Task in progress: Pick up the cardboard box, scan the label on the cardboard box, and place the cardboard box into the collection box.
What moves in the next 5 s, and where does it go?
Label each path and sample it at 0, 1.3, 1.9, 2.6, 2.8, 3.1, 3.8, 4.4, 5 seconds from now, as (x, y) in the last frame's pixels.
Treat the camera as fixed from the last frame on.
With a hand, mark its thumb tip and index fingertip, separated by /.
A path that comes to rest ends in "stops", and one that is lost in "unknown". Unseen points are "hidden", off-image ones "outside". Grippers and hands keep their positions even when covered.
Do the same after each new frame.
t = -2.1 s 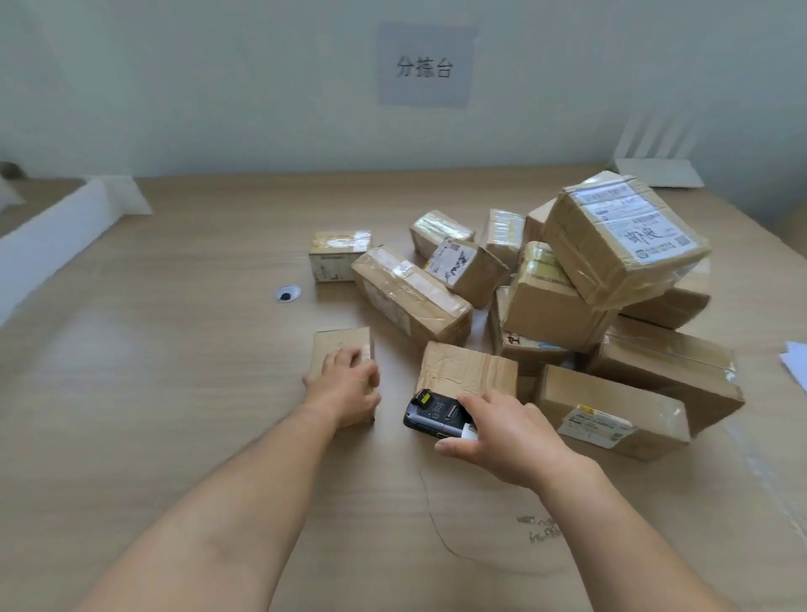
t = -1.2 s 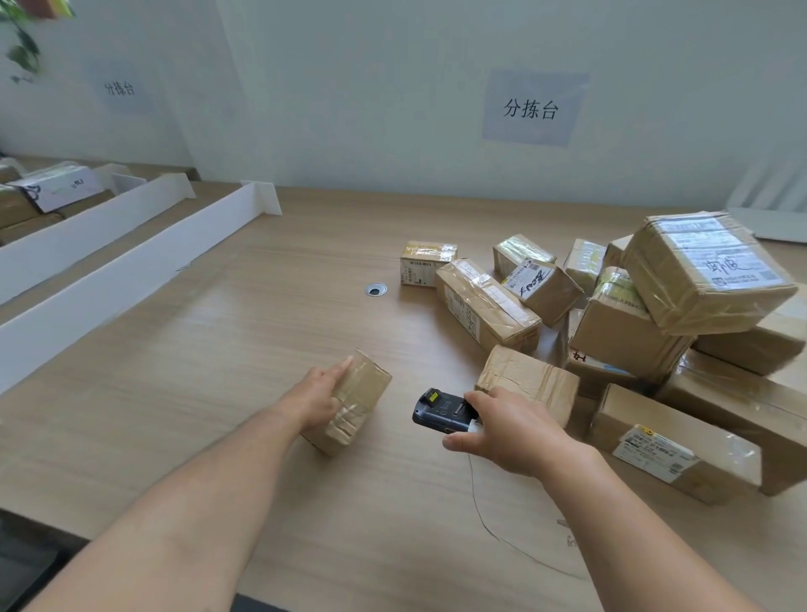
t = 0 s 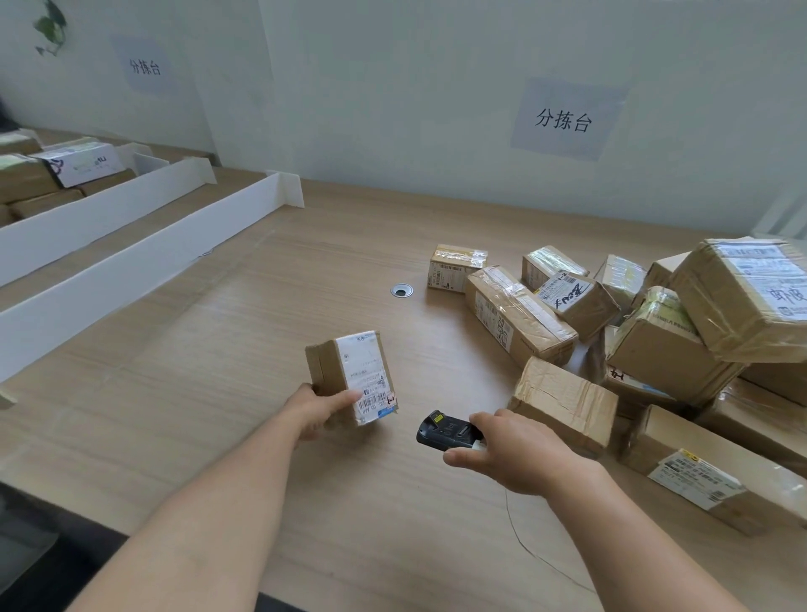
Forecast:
black handheld barcode scanner: (449, 432) (456, 459) (452, 453) (284, 490) (153, 544) outside outside outside outside
small cardboard box with white label: (352, 379) (321, 336) (316, 335) (130, 458) outside outside hidden hidden outside
left hand: (357, 393)/(337, 389) (333, 370)/(293, 345) (329, 369)/(285, 347) (160, 511)/(55, 500) (4, 580)/outside outside unknown
right hand: (442, 450)/(473, 436) (452, 469)/(488, 467) (446, 474)/(476, 453) (286, 522)/(292, 437) (142, 591)/(166, 482) outside outside outside unknown

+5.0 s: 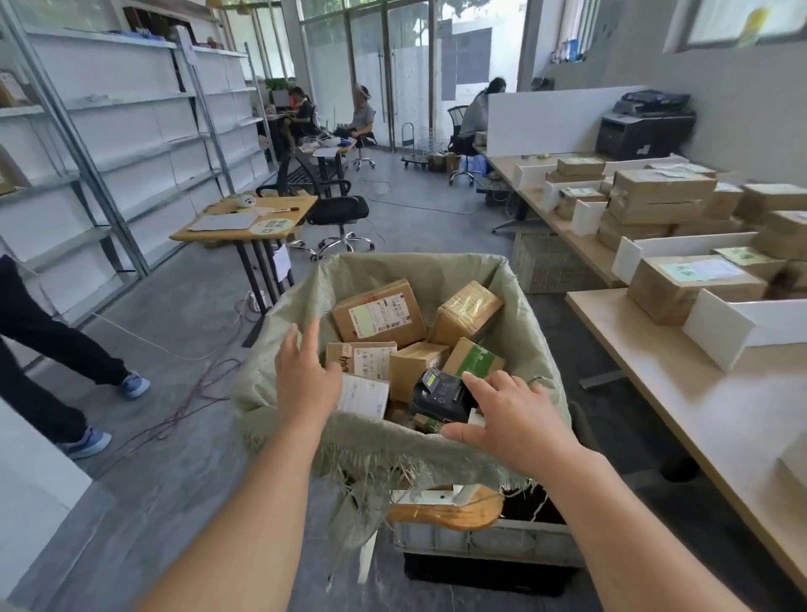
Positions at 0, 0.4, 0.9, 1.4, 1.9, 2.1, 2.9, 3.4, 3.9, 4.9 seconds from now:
black handheld barcode scanner: (443, 396) (494, 437) outside hidden hidden hidden hidden hidden hidden hidden
left hand: (327, 361)/(311, 311) (433, 383)/(424, 343) (659, 536)/(644, 476) unknown
right hand: (439, 419)/(461, 359) (484, 459)/(520, 405) outside unknown

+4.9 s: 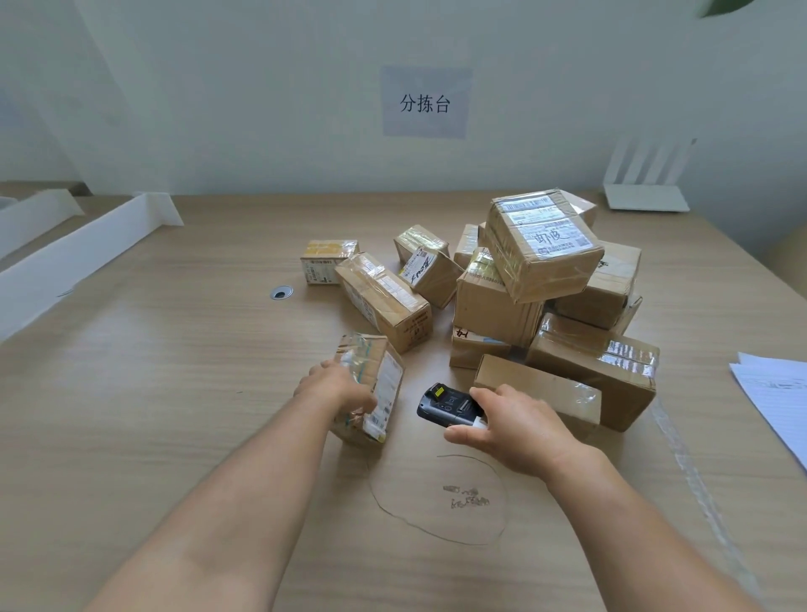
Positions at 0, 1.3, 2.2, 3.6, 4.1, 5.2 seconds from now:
black handheld barcode scanner: (450, 408) (406, 458) (410, 460) outside outside hidden
taped brown cardboard box: (368, 389) (283, 353) (282, 347) outside hidden hidden
left hand: (370, 404)/(329, 373) (290, 394)/(256, 354) (289, 391)/(235, 334) outside unknown
right hand: (442, 426)/(468, 399) (398, 473)/(431, 456) (403, 475)/(439, 462) outside outside unknown

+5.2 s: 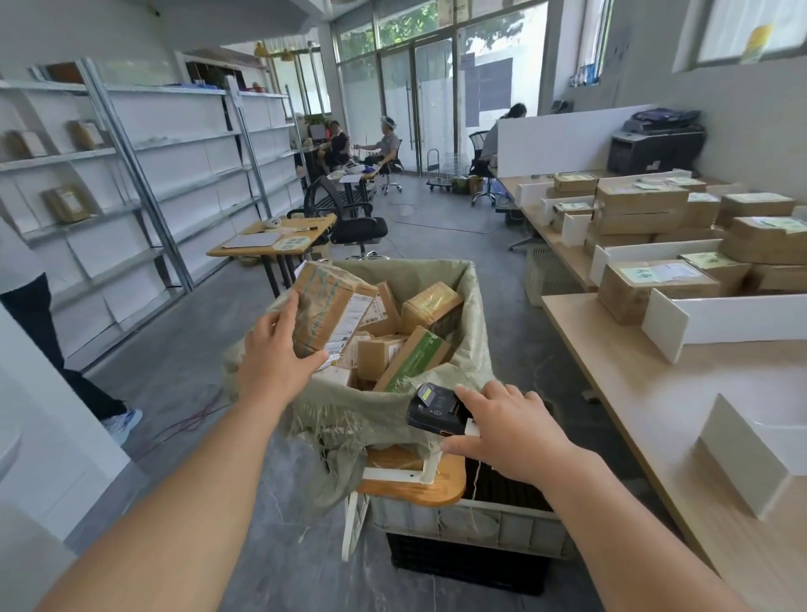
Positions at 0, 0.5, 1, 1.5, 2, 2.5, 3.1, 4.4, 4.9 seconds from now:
black handheld barcode scanner: (439, 410) (383, 363) (372, 368) (454, 438) outside hidden hidden hidden hidden
taped brown cardboard box: (330, 312) (307, 294) (296, 331) (306, 349) (306, 349) hidden hidden hidden hidden
left hand: (325, 350)/(289, 289) (311, 329)/(292, 278) (311, 335)/(311, 313) (402, 396)/(397, 353) outside/(622, 530) unknown
right hand: (433, 433)/(449, 375) (374, 379)/(401, 337) (362, 382)/(394, 345) (439, 459)/(480, 412) outside unknown

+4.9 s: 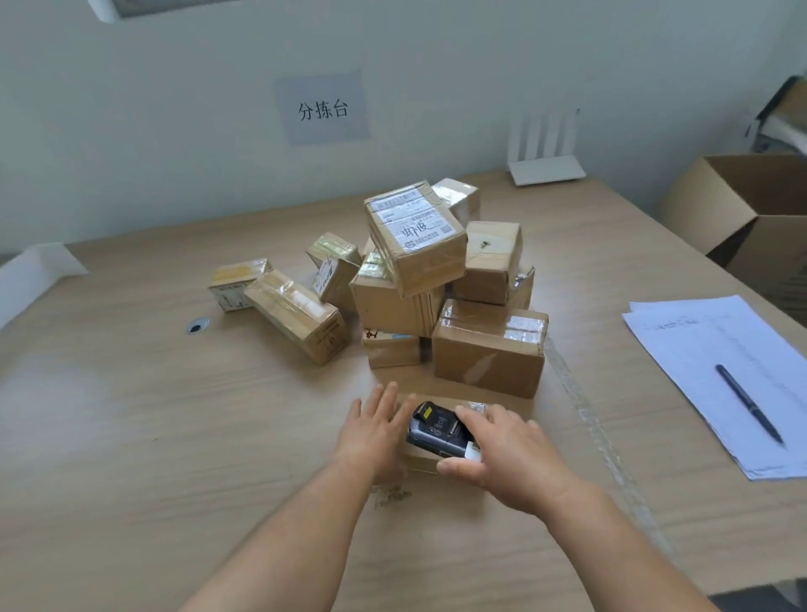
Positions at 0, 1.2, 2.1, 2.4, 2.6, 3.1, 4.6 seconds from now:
black handheld barcode scanner: (441, 430) (362, 447) (290, 490) (294, 508) (295, 518) (295, 520) hidden
long cardboard box with yellow-marked label: (426, 438) (314, 457) (151, 419) (148, 421) (148, 422) (145, 433) hidden
left hand: (410, 458)/(411, 388) (297, 483)/(277, 445) (166, 465)/(142, 454) (161, 468)/(140, 457) (157, 470)/(137, 457) (150, 485)/(128, 472) unknown
right hand: (432, 451)/(450, 402) (350, 475)/(378, 430) (283, 511)/(326, 486) (286, 526)/(330, 501) (288, 534)/(332, 509) (289, 559)/(326, 507) unknown

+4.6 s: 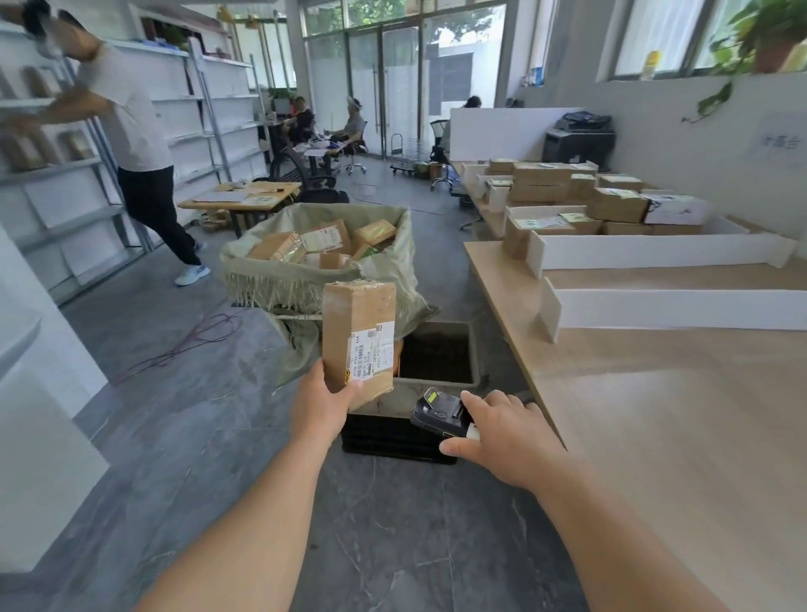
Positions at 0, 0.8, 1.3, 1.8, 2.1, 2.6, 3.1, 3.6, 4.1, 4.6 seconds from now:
black handheld barcode scanner: (441, 414) (379, 286) (358, 257) (363, 272) (388, 280) (519, 365) outside hidden hidden hidden
long cardboard box with yellow-marked label: (359, 342) (322, 231) (331, 218) (331, 265) (331, 265) (331, 265) hidden hidden hidden hidden
left hand: (358, 379)/(337, 360) (310, 254)/(284, 231) (307, 233)/(299, 207) (329, 245)/(326, 228) (364, 258)/(363, 240) (473, 337)/(476, 309) (725, 534)/(732, 469) outside unknown
right hand: (436, 434)/(459, 383) (375, 296)/(391, 275) (352, 265)/(370, 249) (354, 278)/(378, 263) (382, 286)/(408, 271) (501, 371)/(542, 366) outside unknown

